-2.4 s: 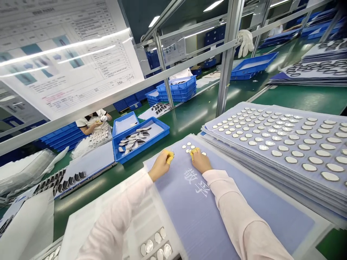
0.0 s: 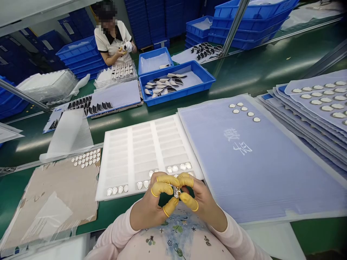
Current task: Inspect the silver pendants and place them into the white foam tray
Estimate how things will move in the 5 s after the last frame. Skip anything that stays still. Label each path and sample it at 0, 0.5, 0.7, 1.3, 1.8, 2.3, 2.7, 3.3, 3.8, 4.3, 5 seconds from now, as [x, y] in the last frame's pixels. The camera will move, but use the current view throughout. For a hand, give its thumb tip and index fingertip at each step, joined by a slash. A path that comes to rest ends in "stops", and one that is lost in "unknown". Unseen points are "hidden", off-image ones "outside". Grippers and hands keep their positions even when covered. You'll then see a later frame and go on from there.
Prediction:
round silver pendant: [176, 192] [177, 194] [177, 193] [173, 193] [176, 191] [174, 187] [171, 189] [165, 189] [164, 191] [160, 185] [148, 174]
round silver pendant: [178, 192] [180, 194] [179, 192] [176, 193] [179, 191] [176, 187] [177, 191] [178, 189] [174, 197] [180, 202] [176, 189]
left hand: [172, 195]/[172, 196] [172, 193]/[176, 187] [171, 189]/[176, 182] [176, 200]/[176, 189] [174, 194]/[182, 183] [172, 189]/[176, 178] [168, 195]/[172, 181] [161, 189]/[166, 183] [161, 191]/[164, 183] [158, 184]/[160, 179] [151, 174]/[150, 171]
right hand: [180, 194]/[178, 193] [176, 200]/[177, 191] [178, 198]/[176, 185] [182, 193]/[177, 182] [175, 192]/[178, 192] [176, 191]/[172, 180] [178, 198]/[174, 186] [179, 198]/[175, 180] [174, 203]/[167, 198] [180, 211]/[171, 193] [175, 196]/[166, 180]

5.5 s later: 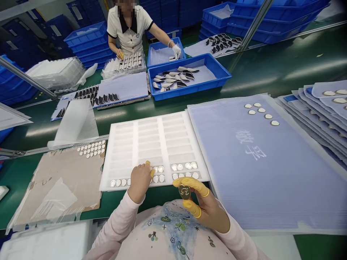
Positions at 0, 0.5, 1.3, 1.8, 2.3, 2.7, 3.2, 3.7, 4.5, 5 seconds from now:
round silver pendant: [185, 191] [189, 193] [177, 188] [162, 184] [143, 174] [144, 170] hidden hidden hidden hidden
round silver pendant: [248, 106] [248, 106] [248, 106] [248, 106] [248, 106] [248, 106] [248, 106] [248, 106] [248, 107] [257, 116]
left hand: [149, 170]/[148, 170] [144, 171]/[148, 175] [175, 189]/[173, 191] [161, 182]/[158, 185] [138, 173]/[141, 176] [139, 172]/[144, 176] [203, 154]/[205, 157] [241, 114]/[246, 115] [251, 112]/[248, 107] [255, 117]/[252, 123]
right hand: [186, 201]/[180, 182] [190, 202]/[183, 186] [177, 196]/[175, 182] [181, 178]/[176, 178] [182, 181]/[176, 179] [198, 200]/[192, 199] [257, 119]/[255, 118] [247, 114]/[252, 113] [251, 112]/[251, 113] [249, 113]/[253, 111]

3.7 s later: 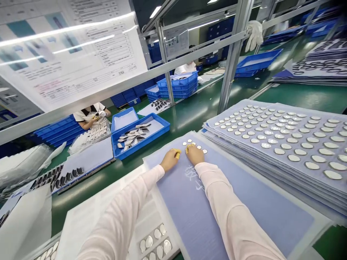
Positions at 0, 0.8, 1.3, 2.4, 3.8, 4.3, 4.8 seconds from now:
round silver pendant: [184, 144] [184, 145] [180, 158] outside outside outside outside
round silver pendant: [188, 147] [189, 148] [189, 145] outside hidden hidden hidden
left hand: [178, 155]/[182, 154] [187, 148]/[185, 145] [179, 159]/[179, 164] outside outside outside outside
right hand: [185, 151]/[188, 149] [187, 149]/[189, 149] [186, 149]/[189, 146] outside outside/[229, 257] unknown

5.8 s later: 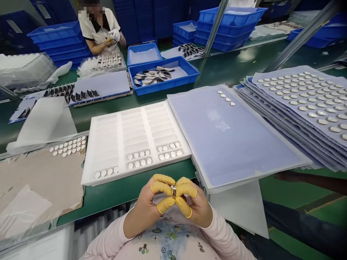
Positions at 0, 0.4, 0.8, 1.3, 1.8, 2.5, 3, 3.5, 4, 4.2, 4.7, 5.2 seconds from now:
round silver pendant: [172, 191] [171, 191] [171, 190] [170, 191] [172, 195] [172, 193] [174, 194] [176, 196] [182, 196] [190, 197] [183, 195] [175, 191]
round silver pendant: [175, 191] [174, 191] [172, 190] [172, 191] [174, 195] [174, 193] [177, 195] [178, 195] [184, 197] [192, 198] [185, 197] [177, 192]
left hand: [174, 200]/[173, 196] [174, 202]/[170, 190] [171, 200]/[168, 187] [169, 199]/[168, 188] [170, 205]/[167, 193] [172, 199]/[169, 192] [174, 202]/[174, 194] [172, 203]/[175, 198] [176, 200]/[181, 195] [183, 200]/[189, 195] [179, 199]/[181, 195] [171, 194]/[171, 188]
right hand: [177, 197]/[177, 201] [178, 197]/[176, 200] [176, 195]/[174, 200] [176, 196]/[175, 200] [180, 198]/[177, 199] [176, 194]/[171, 193] [175, 198]/[173, 194] [176, 201]/[173, 195] [220, 219]/[211, 216] [223, 229]/[212, 227] [188, 225]/[185, 222] [179, 222]/[176, 218]

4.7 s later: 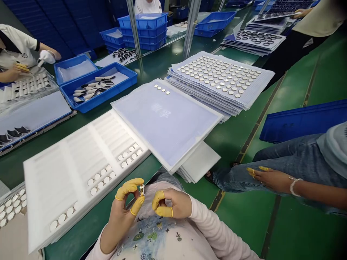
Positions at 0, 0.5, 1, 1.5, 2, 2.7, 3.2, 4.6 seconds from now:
round silver pendant: [141, 190] [129, 192] [94, 195] [75, 171] [73, 156] [85, 162] [77, 160] [79, 164]
round silver pendant: [143, 190] [135, 190] [119, 188] [106, 171] [105, 162] [95, 163] [103, 166] [96, 166]
left hand: [140, 195]/[137, 191] [131, 195]/[127, 191] [117, 198]/[108, 192] [107, 181]/[94, 173] [104, 170]/[92, 162] [106, 168]/[109, 163] [105, 172]/[100, 157] [100, 171]/[101, 165]
right hand: [155, 212]/[155, 211] [143, 216]/[144, 213] [118, 198]/[126, 192] [100, 162]/[114, 177] [94, 165]/[106, 171] [99, 165]/[83, 157] [108, 158]/[97, 152] [99, 173]/[91, 162]

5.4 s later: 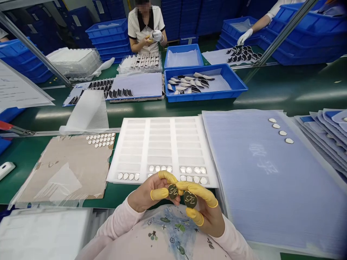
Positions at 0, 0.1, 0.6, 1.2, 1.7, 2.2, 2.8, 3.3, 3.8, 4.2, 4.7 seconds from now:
round silver pendant: [172, 191] [171, 191] [166, 185] [166, 179] [164, 178] [137, 167] stops
round silver pendant: [190, 199] [184, 198] [186, 206] [179, 200] [179, 194] [172, 186] [174, 189] [174, 190] [174, 188] [177, 185] [175, 184]
left hand: [169, 194]/[174, 185] [168, 193]/[173, 184] [163, 188]/[167, 179] [164, 182]/[168, 175] [164, 179]/[165, 175] [132, 173]/[136, 171] [158, 179]/[164, 180] [175, 181]/[170, 189] [173, 178]/[171, 189] [175, 180]/[171, 186] [173, 177]/[170, 185]
right hand: [189, 210]/[185, 187] [182, 209]/[176, 190] [187, 217]/[182, 193] [178, 208]/[174, 188] [179, 203]/[176, 186] [173, 194]/[170, 181] [175, 198]/[173, 183] [174, 197]/[173, 182] [175, 196]/[174, 182] [174, 189]/[172, 180] [181, 179]/[173, 176]

